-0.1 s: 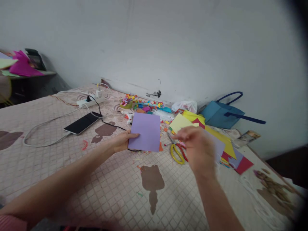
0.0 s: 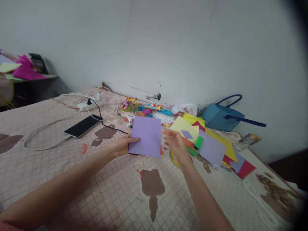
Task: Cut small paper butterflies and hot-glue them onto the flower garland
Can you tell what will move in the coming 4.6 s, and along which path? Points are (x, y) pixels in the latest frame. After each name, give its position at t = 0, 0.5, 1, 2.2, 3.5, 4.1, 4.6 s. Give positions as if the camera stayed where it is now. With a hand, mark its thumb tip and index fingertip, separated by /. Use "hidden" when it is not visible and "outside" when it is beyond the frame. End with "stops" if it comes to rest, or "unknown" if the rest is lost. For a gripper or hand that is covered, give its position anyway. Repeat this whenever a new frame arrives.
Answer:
purple paper sheet: (146, 136) (155, 141) (152, 136) (150, 140) (153, 178) (155, 134) (152, 141)
left hand: (142, 141)/(144, 138) (141, 150)/(147, 141) (142, 142)/(142, 143) (139, 140)/(140, 137) (134, 191)/(148, 193) (150, 138)/(150, 135) (148, 139)/(147, 137)
right hand: (168, 137)/(167, 133) (167, 143)/(166, 140) (161, 147)/(161, 146) (170, 142)/(164, 137) (168, 175)/(168, 160) (164, 148)/(164, 147) (168, 146)/(164, 146)

